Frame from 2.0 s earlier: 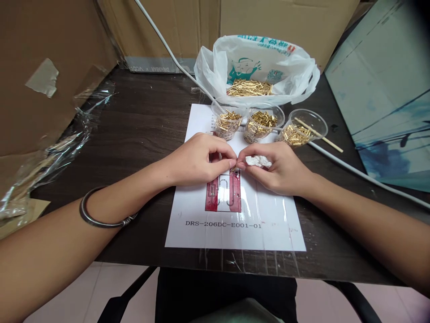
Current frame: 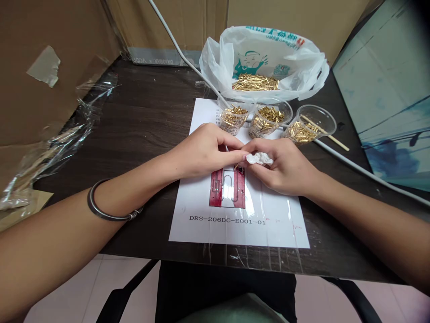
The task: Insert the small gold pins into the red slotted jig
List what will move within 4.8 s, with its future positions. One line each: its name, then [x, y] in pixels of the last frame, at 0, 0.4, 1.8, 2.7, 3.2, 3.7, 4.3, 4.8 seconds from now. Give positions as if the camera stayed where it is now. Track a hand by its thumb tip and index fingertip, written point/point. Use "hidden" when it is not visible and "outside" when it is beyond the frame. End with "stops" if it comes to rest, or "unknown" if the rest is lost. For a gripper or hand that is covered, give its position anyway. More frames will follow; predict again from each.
crumpled white tissue: [259, 159] [264, 159] [281, 150] [288, 151] [267, 67] [306, 98] [288, 120] [290, 118]
long gold pin: hidden hidden [251, 146] [252, 141] [256, 131] [260, 121] [252, 134] [253, 132]
left hand: [246, 156]/[247, 163] [243, 151]/[235, 165] [243, 151]/[248, 152] [242, 153]/[247, 144] [239, 153]/[242, 153] [244, 137]/[243, 138] [242, 142]/[237, 156] [245, 145]/[241, 153]
right hand: [248, 163]/[240, 161] [252, 166]/[246, 165] [262, 152]/[257, 152] [276, 149]/[266, 142] [258, 76]/[262, 70] [285, 116]/[273, 125] [281, 129]/[261, 137] [281, 124]/[265, 130]

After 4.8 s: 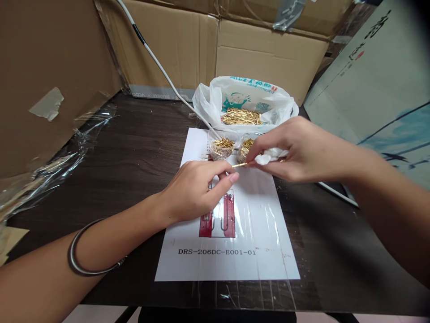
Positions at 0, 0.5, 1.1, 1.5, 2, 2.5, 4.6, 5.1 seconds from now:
crumpled white tissue: [270, 156] [247, 107] [223, 129] [225, 130] [235, 130] [239, 131] hidden hidden
left hand: [234, 178]/[231, 183] [233, 185]/[229, 191] [232, 185]/[228, 191] [233, 187]/[225, 195] [231, 175]/[224, 183] [218, 149]/[218, 147] [230, 172]/[229, 171] [231, 172]/[228, 173]
right hand: [263, 160]/[250, 165] [242, 115]/[244, 111] [223, 139]/[219, 139] [227, 141]/[220, 137] [228, 139]/[225, 138] [230, 143]/[222, 144] unknown

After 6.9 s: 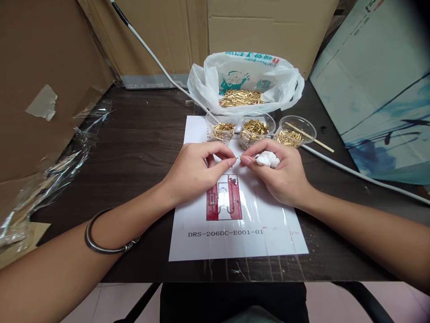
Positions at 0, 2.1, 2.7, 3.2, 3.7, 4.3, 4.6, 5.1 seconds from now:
crumpled white tissue: [267, 160] hidden hidden [272, 150] [273, 158] [270, 165] [268, 167] [266, 169]
small gold pin: [238, 159] [238, 160] [238, 161] [239, 163] [236, 161] [236, 167] hidden hidden
left hand: [235, 161]/[235, 163] [236, 163]/[235, 163] [237, 164]/[235, 165] [235, 165]/[238, 166] [233, 162]/[234, 163] [234, 170]/[237, 170] [233, 173]/[237, 178] [232, 176]/[235, 179]

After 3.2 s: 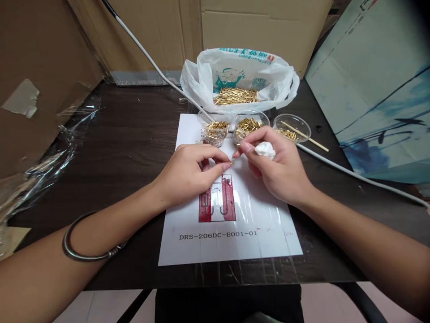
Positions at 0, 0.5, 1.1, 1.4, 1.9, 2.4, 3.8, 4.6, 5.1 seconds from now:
crumpled white tissue: [265, 150] [266, 157] [263, 165] [262, 167] [259, 169] [259, 169] [249, 171] stops
small gold pin: [232, 162] [229, 160] [228, 167] hidden hidden hidden [228, 173] hidden hidden
left hand: [228, 165]/[231, 166] [226, 162]/[227, 163] [227, 170]/[231, 171] [226, 173]/[231, 178] [225, 176]/[228, 180] [225, 175]/[229, 178] [225, 177]/[227, 177] [226, 175]/[228, 177] [226, 173]/[230, 175]
right hand: [237, 151]/[240, 153] [243, 156]/[245, 155] [239, 166]/[240, 163] [240, 168]/[240, 166] [241, 171]/[239, 169] [240, 171]/[240, 169] [239, 176]/[232, 174] stops

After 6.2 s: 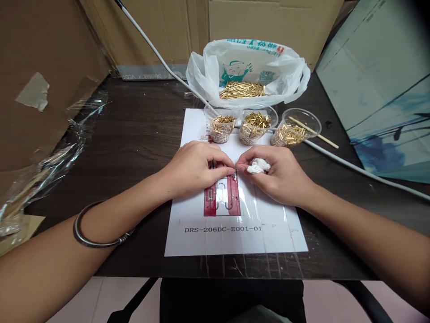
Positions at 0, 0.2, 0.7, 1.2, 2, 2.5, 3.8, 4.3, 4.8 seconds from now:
crumpled white tissue: [259, 166] [258, 166] [254, 168] [239, 161] hidden hidden hidden hidden hidden
right hand: [244, 171]/[239, 170] [244, 171]/[239, 169] [241, 169]/[248, 168] [244, 159]/[245, 168] [238, 168]/[238, 174] [238, 167]/[238, 173] [238, 167]/[237, 173] [237, 167]/[236, 174] [239, 170]/[241, 176]

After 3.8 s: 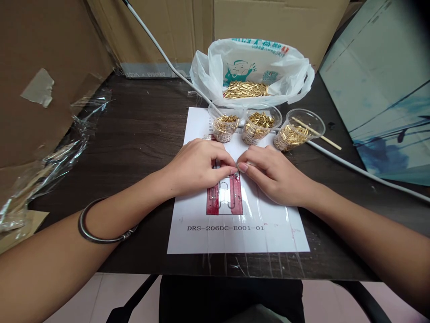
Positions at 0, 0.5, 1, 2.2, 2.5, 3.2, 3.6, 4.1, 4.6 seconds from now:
right hand: [241, 166]/[239, 172] [241, 166]/[238, 173] [242, 169]/[244, 175] [241, 173]/[243, 171] [241, 170]/[246, 172] [239, 167]/[246, 173] [243, 166]/[244, 172] [243, 167]/[243, 171] [246, 162]/[251, 167]

